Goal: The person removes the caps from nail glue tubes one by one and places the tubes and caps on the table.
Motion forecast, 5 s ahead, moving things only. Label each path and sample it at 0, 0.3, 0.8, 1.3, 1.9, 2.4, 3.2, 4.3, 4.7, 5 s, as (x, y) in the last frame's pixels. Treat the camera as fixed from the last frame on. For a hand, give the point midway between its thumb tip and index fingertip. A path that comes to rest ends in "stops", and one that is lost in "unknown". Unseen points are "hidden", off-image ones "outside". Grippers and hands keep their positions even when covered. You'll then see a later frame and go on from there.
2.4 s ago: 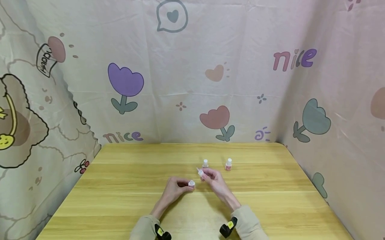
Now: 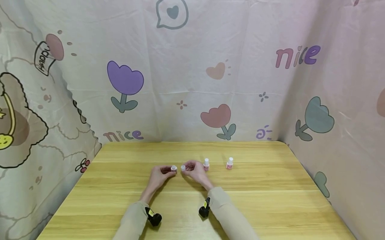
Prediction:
left hand: (171, 172) (169, 170) (168, 170) (168, 169) (164, 169) (164, 173) (191, 175) (202, 168) stops
right hand: (178, 171) (176, 171) (175, 170) (175, 170) (180, 171) (198, 176) (214, 174) stops

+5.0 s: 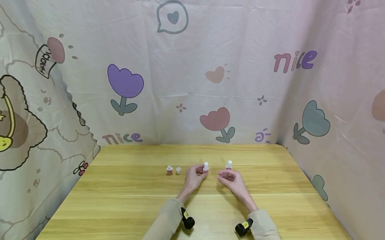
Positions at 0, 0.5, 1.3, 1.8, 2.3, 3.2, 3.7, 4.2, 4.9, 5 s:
small nail glue bottle with pink label: (206, 170) (205, 171) (201, 177) (198, 180) (198, 182) (198, 184) stops
white nail glue cap: (206, 165) (206, 165) (201, 171) (198, 175) (198, 177) stops
left hand: (203, 172) (204, 173) (200, 181) (197, 185) (196, 186) (196, 189) stops
right hand: (215, 179) (215, 178) (211, 180) (207, 182) (204, 181) (197, 183) (194, 182) stops

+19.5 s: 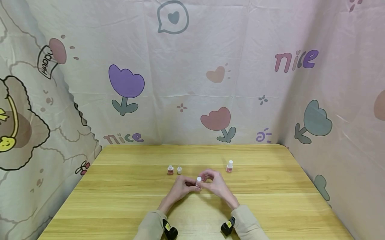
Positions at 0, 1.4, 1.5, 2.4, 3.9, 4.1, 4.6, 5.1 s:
white nail glue cap: (199, 179) (199, 179) (199, 179) (199, 179) (201, 175) (201, 175) (203, 174) (205, 171)
right hand: (194, 183) (194, 183) (194, 183) (194, 183) (196, 178) (196, 178) (198, 175) (202, 172)

